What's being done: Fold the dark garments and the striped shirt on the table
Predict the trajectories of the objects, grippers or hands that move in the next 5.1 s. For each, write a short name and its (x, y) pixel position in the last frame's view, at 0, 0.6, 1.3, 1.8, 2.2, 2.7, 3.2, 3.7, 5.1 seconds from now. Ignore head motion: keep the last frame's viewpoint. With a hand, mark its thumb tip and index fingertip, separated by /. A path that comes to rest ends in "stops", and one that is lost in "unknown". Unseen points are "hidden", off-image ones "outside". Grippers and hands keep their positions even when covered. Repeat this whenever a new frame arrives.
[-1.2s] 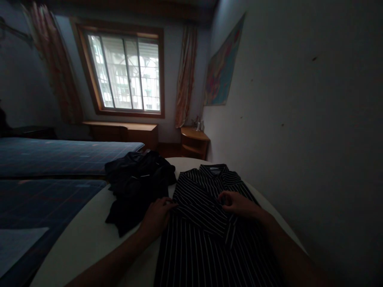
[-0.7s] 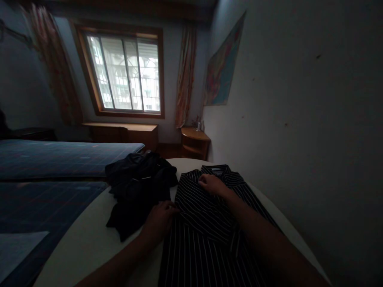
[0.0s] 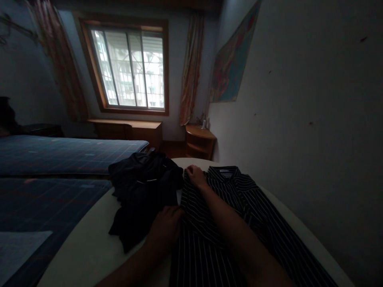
black striped shirt: (225, 226) (223, 226) (221, 234) (219, 228) (220, 230) (221, 227) (221, 227) (223, 233) (222, 232)
left hand: (176, 223)/(185, 214) (171, 222)/(182, 208) (169, 216)/(180, 202) (180, 198)/(185, 192) (182, 199)/(185, 192) (181, 204)/(186, 196) (182, 203)/(184, 197) (181, 201)/(183, 192) (182, 198)/(185, 189)
right hand: (186, 170)/(187, 171) (188, 173)/(188, 172) (218, 206)/(218, 194) (217, 196)/(220, 187) (217, 197)/(219, 189) (205, 174)/(210, 171) (205, 176)/(208, 173) (216, 206)/(213, 196) (227, 203)/(220, 197)

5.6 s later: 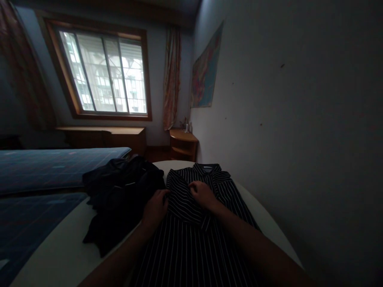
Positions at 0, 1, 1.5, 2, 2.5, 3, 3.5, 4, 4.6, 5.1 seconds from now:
black striped shirt: (199, 222) (198, 220) (199, 220) (199, 219) (199, 218) (202, 214) (206, 213) (212, 214) (214, 216) (216, 216)
left hand: (166, 198)/(170, 192) (164, 201)/(165, 196) (164, 201)/(165, 195) (167, 201)/(167, 194) (168, 201)/(169, 199) (169, 201)/(174, 195) (177, 208)/(184, 200) (197, 209)/(205, 202) (211, 233)/(216, 221) (213, 229)/(219, 221)
right hand: (192, 188)/(188, 186) (196, 191)/(199, 191) (203, 195)/(203, 193) (208, 199)/(206, 194) (186, 184)/(186, 180) (169, 176)/(175, 177) (178, 172)/(180, 173) (194, 169)/(192, 165) (201, 182)/(197, 175) (204, 180)/(201, 173)

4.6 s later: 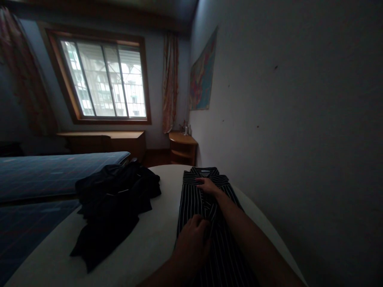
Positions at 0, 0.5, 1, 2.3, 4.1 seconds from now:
black striped shirt: (211, 223) (212, 223) (213, 225) (197, 224) (193, 231)
left hand: (206, 242)/(211, 229) (208, 238)/(215, 229) (208, 250)/(215, 227) (161, 257)/(163, 243) outside
right hand: (198, 187)/(194, 180) (201, 184)/(198, 177) (207, 193)/(205, 189) (188, 197)/(189, 189) (198, 203)/(193, 199)

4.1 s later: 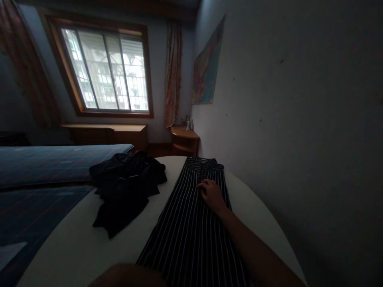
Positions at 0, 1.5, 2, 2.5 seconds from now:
left hand: outside/(171, 285) (164, 214)/(166, 214) stops
right hand: (202, 190)/(196, 187) outside unknown

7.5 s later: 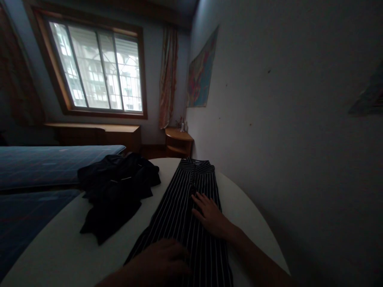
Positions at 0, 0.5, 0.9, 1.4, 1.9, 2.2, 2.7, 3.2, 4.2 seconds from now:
left hand: outside/(194, 282) (170, 262)/(176, 228) (179, 254)/(181, 237) (183, 203)/(182, 189) (183, 188)/(181, 180) (187, 184)/(182, 183) (190, 182)/(187, 181) (192, 196)/(191, 187) outside
right hand: (191, 210)/(191, 197) (180, 236)/(179, 206) (190, 250)/(179, 217) (190, 203)/(192, 188) (186, 190)/(189, 180) (186, 193)/(191, 180) (192, 193)/(194, 181) (191, 208)/(193, 193) (206, 262)/(191, 238)

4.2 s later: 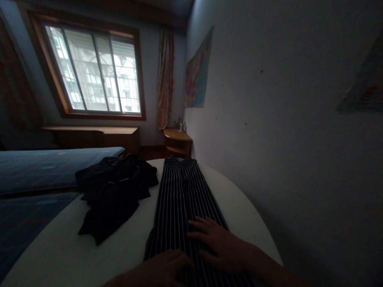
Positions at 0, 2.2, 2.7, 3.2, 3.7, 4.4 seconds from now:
black striped shirt: (186, 213) (187, 213) (188, 214) (189, 215) (189, 202) (186, 200)
left hand: outside (166, 270)/(173, 267) unknown

